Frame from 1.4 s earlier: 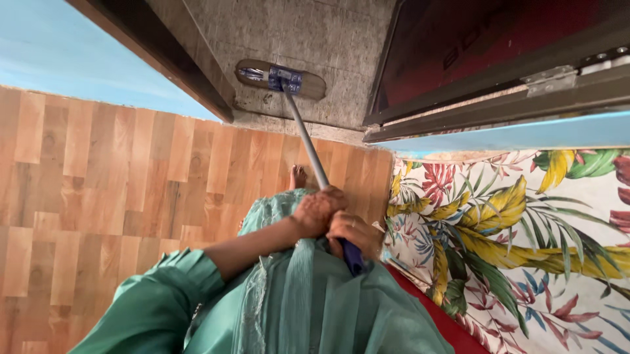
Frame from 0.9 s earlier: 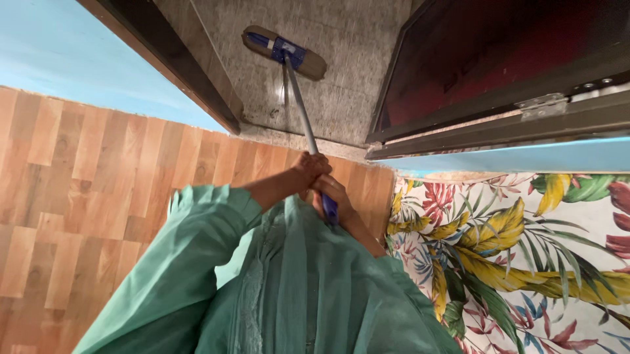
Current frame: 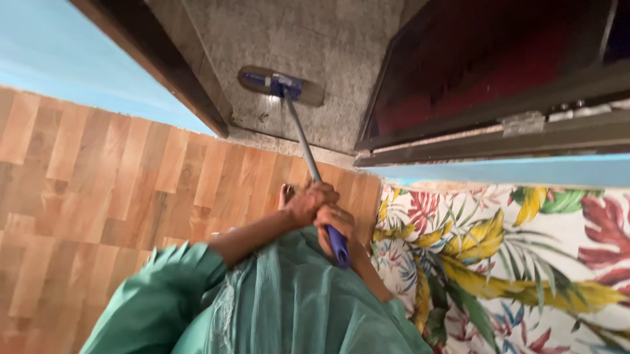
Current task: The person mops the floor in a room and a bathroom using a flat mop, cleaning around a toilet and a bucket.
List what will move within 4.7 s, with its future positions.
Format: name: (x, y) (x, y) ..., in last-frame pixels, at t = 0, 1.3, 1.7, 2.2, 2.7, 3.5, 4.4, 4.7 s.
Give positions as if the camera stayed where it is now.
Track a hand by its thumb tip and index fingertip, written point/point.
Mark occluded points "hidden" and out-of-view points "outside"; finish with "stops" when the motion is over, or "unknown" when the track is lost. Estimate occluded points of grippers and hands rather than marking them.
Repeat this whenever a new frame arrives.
flat mop with grey pole and blue grip: (307, 152) (311, 131) (306, 157) (314, 149) (300, 123) (294, 110) (315, 133) (309, 101)
left hand: (327, 215)/(334, 203) (309, 197)/(321, 185) (313, 220)/(323, 213) (327, 232)/(328, 216) (303, 179)/(305, 170) (285, 174)/(293, 166) (316, 204)/(323, 197) (296, 162)/(297, 157)
right hand: (319, 222)/(320, 221) (310, 206)/(309, 203) (303, 233)/(300, 232) (316, 227)/(315, 228) (290, 190)/(290, 182) (274, 191)/(271, 183) (300, 214)/(298, 209) (274, 189)/(274, 179)

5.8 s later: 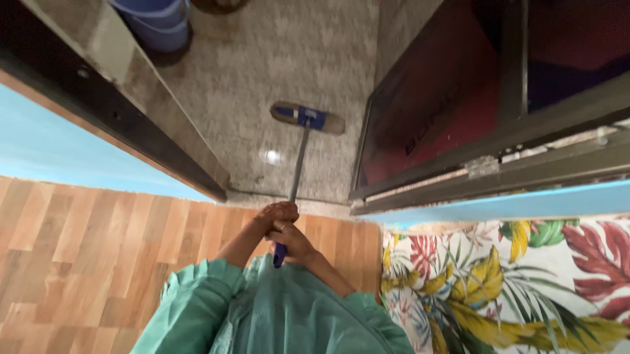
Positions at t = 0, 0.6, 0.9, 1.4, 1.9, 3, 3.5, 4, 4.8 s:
flat mop with grey pole and blue grip: (298, 169) (307, 225) (312, 198) (296, 181) (294, 199) (293, 202) (283, 169) (294, 227) (297, 187)
left hand: (285, 231)/(295, 220) (324, 313)/(335, 287) (326, 273)/(334, 263) (306, 235)/(308, 227) (312, 274)/(314, 266) (314, 282)/(319, 274) (293, 225)/(298, 215) (317, 295)/(326, 285) (316, 238)/(319, 231)
right hand: (271, 246)/(267, 240) (309, 299)/(316, 295) (309, 261)/(314, 261) (285, 245)/(283, 237) (291, 277)/(295, 278) (297, 289)/(297, 288) (282, 238)/(277, 232) (297, 300)/(300, 298) (306, 247)/(302, 243)

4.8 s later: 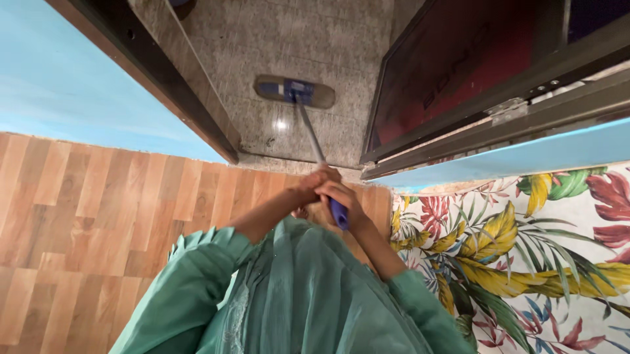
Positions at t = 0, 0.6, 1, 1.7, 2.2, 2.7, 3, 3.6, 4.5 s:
flat mop with grey pole and blue grip: (313, 140) (326, 144) (316, 128) (311, 151) (306, 139) (308, 161) (303, 118) (307, 172) (295, 149)
left hand: (331, 194)/(334, 187) (340, 198)/(345, 191) (324, 185)/(327, 179) (323, 222)/(327, 214) (320, 198)/(322, 193) (329, 224)/(335, 218) (320, 183)/(325, 166) (333, 231)/(341, 220) (315, 203)/(321, 197)
right hand: (323, 196)/(320, 192) (328, 194)/(328, 190) (314, 191)/(311, 181) (315, 222)/(315, 217) (308, 205)/(307, 195) (314, 222)/(312, 219) (308, 174)/(305, 167) (318, 233)/(320, 229) (307, 214)/(302, 209)

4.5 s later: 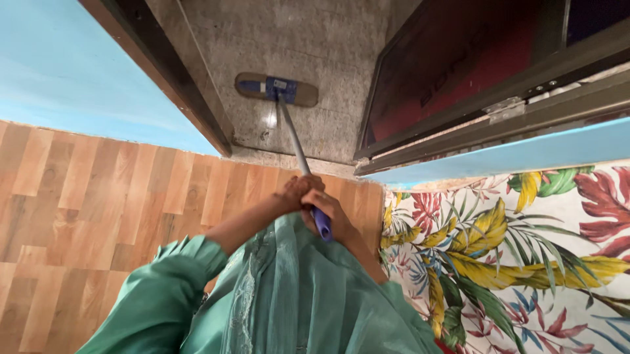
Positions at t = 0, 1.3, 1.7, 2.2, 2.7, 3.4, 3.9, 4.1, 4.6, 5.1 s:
flat mop with grey pole and blue grip: (296, 145) (303, 173) (307, 144) (309, 141) (320, 172) (329, 147) (334, 159) (326, 126) (324, 160) (323, 140)
left hand: (313, 199)/(319, 192) (332, 224)/(341, 211) (331, 201)/(340, 188) (328, 186)/(336, 177) (346, 232)/(357, 225) (349, 202)/(362, 188) (353, 221)/(367, 212) (334, 184)/(344, 171) (334, 223)/(339, 214) (324, 214)/(333, 201)
right hand: (310, 210)/(304, 204) (321, 235)/(321, 233) (323, 197)/(321, 194) (322, 190)/(317, 185) (335, 231)/(340, 229) (350, 201)/(346, 198) (349, 222)/(352, 220) (331, 182)/(330, 176) (320, 235)/(323, 220) (310, 206)/(314, 196)

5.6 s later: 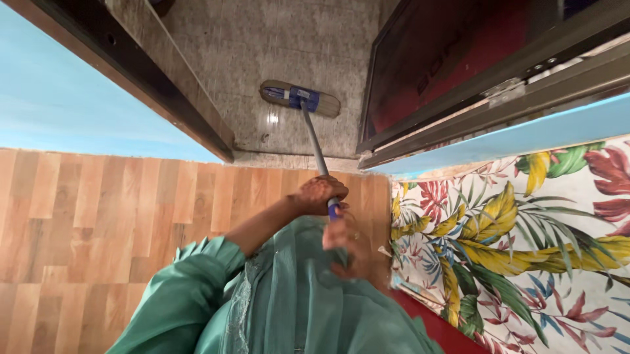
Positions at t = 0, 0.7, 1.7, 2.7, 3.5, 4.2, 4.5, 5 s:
flat mop with grey pole and blue grip: (318, 152) (319, 127) (308, 146) (304, 137) (295, 142) (297, 102) (298, 112) (298, 150)
left hand: (340, 207)/(336, 200) (341, 208)/(346, 193) (329, 238)/(336, 224) (329, 212)/(331, 198) (308, 210)/(310, 198) (313, 166)/(313, 155) (318, 170)/(316, 163) (320, 235)/(333, 215)
right hand: (327, 260)/(329, 245) (340, 209)/(338, 211) (305, 243)/(315, 242) (307, 211)/(314, 212) (283, 213)/(296, 217) (294, 163)/(291, 158) (303, 171)/(299, 169) (300, 242)/(298, 230)

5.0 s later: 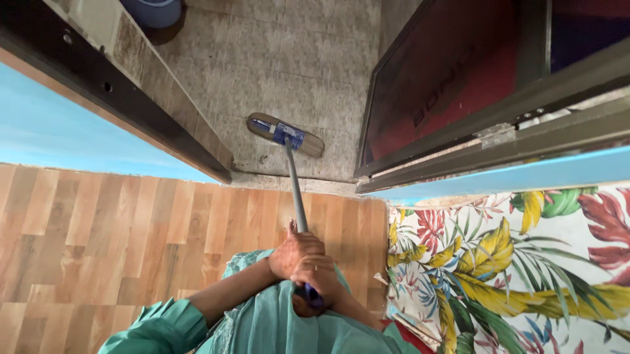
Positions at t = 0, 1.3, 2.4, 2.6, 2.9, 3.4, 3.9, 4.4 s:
flat mop with grey pole and blue grip: (296, 194) (293, 154) (290, 176) (292, 142) (288, 146) (299, 181) (289, 142) (304, 204)
left hand: (314, 281)/(329, 260) (315, 221)/(314, 214) (317, 258)/(320, 249) (312, 213)/(314, 209) (313, 210)/(313, 204) (346, 271)/(358, 254) (321, 200)/(320, 191) (346, 290)/(358, 269)
right hand: (294, 291)/(292, 278) (295, 228)/(292, 225) (301, 268)/(298, 267) (300, 225)/(294, 218) (299, 221)/(293, 214) (326, 260)/(323, 263) (311, 198)/(306, 200) (324, 304)/(326, 297)

